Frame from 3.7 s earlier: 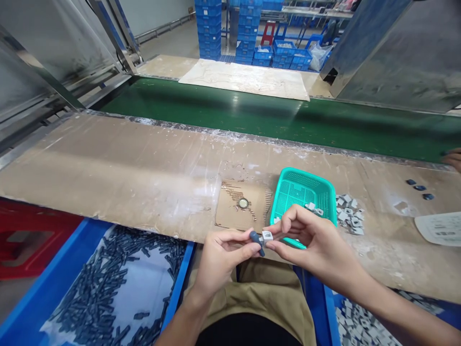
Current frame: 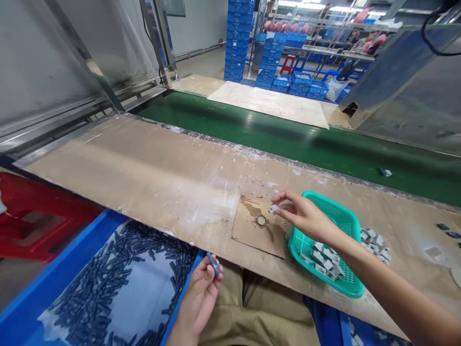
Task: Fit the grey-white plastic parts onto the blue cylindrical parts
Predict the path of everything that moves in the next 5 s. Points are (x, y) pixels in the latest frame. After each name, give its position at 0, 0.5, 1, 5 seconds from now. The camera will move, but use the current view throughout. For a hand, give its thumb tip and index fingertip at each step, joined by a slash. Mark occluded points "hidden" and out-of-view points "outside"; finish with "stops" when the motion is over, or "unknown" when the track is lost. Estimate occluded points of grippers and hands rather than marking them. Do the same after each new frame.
blue cylindrical part: (213, 264) (229, 268) (254, 249) outside
grey-white plastic part: (274, 209) (259, 219) (278, 233) outside
left hand: (214, 267)/(214, 259) (227, 268)/(223, 265) (258, 249)/(249, 249) (219, 279)/(221, 268)
right hand: (275, 211)/(274, 204) (266, 221)/(259, 208) (280, 230)/(281, 218) (286, 220)/(282, 210)

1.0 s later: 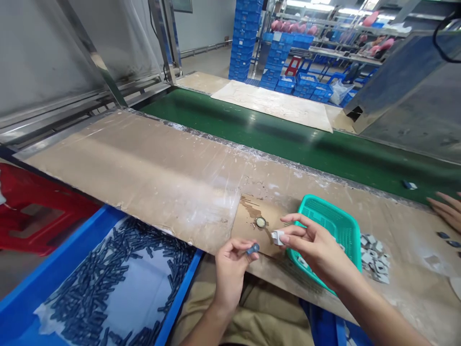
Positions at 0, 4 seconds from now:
blue cylindrical part: (252, 250) outside
grey-white plastic part: (278, 236) outside
left hand: (257, 251)/(248, 251) (217, 280)/(218, 269)
right hand: (280, 233)/(281, 221) (286, 223)/(283, 213)

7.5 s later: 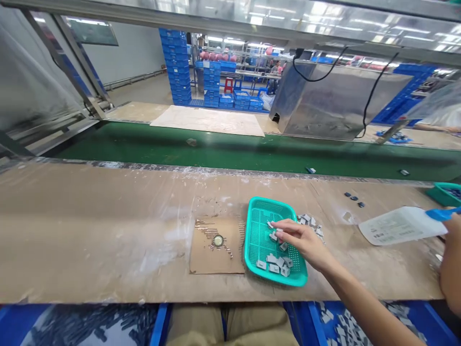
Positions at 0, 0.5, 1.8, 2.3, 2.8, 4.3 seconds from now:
blue cylindrical part: hidden outside (234, 275) hidden hidden (329, 182)
grey-white plastic part: (272, 225) (229, 237) (245, 281) (274, 165) (412, 176) (412, 176)
white squeeze bottle with blue nozzle: (402, 225) (402, 225) (402, 225) (402, 225) (402, 225) (163, 265)
right hand: (277, 234)/(270, 225) (223, 246)/(214, 238) (244, 291)/(239, 270) (279, 157)/(280, 156) (340, 253)/(333, 240) unknown

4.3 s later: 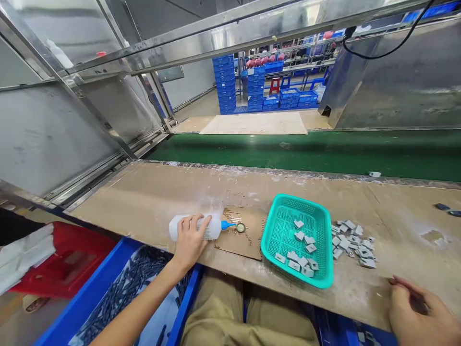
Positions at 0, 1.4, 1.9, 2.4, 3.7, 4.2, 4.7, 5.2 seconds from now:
white squeeze bottle with blue nozzle: (197, 228) (203, 218) (208, 218) (289, 180) outside stops
blue cylindrical part: hidden hidden hidden hidden hidden hidden (161, 276) (212, 275)
grey-white plastic part: hidden hidden hidden hidden hidden (293, 218) (247, 217) (243, 224)
left hand: (201, 236)/(209, 218) (208, 221)/(221, 216) (208, 226)/(215, 206) (326, 195)/(304, 159) unknown

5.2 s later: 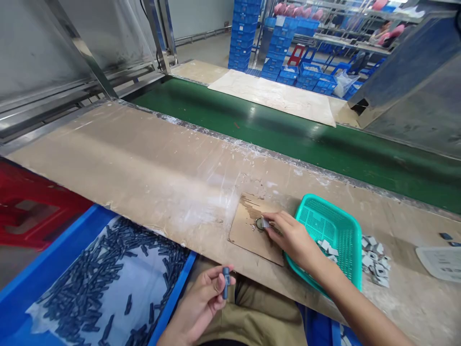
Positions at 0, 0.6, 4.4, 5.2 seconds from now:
blue cylindrical part: (225, 283) (242, 271) (355, 178) (355, 178)
grey-white plastic part: (266, 223) (267, 220) (360, 178) (360, 178)
blue cylindrical part: hidden hidden (166, 278) (238, 273)
grey-white plastic part: hidden hidden (297, 230) (265, 225)
left hand: (225, 276)/(230, 268) (238, 260)/(242, 267) (170, 279)/(166, 254) (240, 275)/(240, 270)
right hand: (270, 226)/(262, 218) (270, 225)/(264, 215) (297, 236)/(291, 222) (270, 226)/(260, 221)

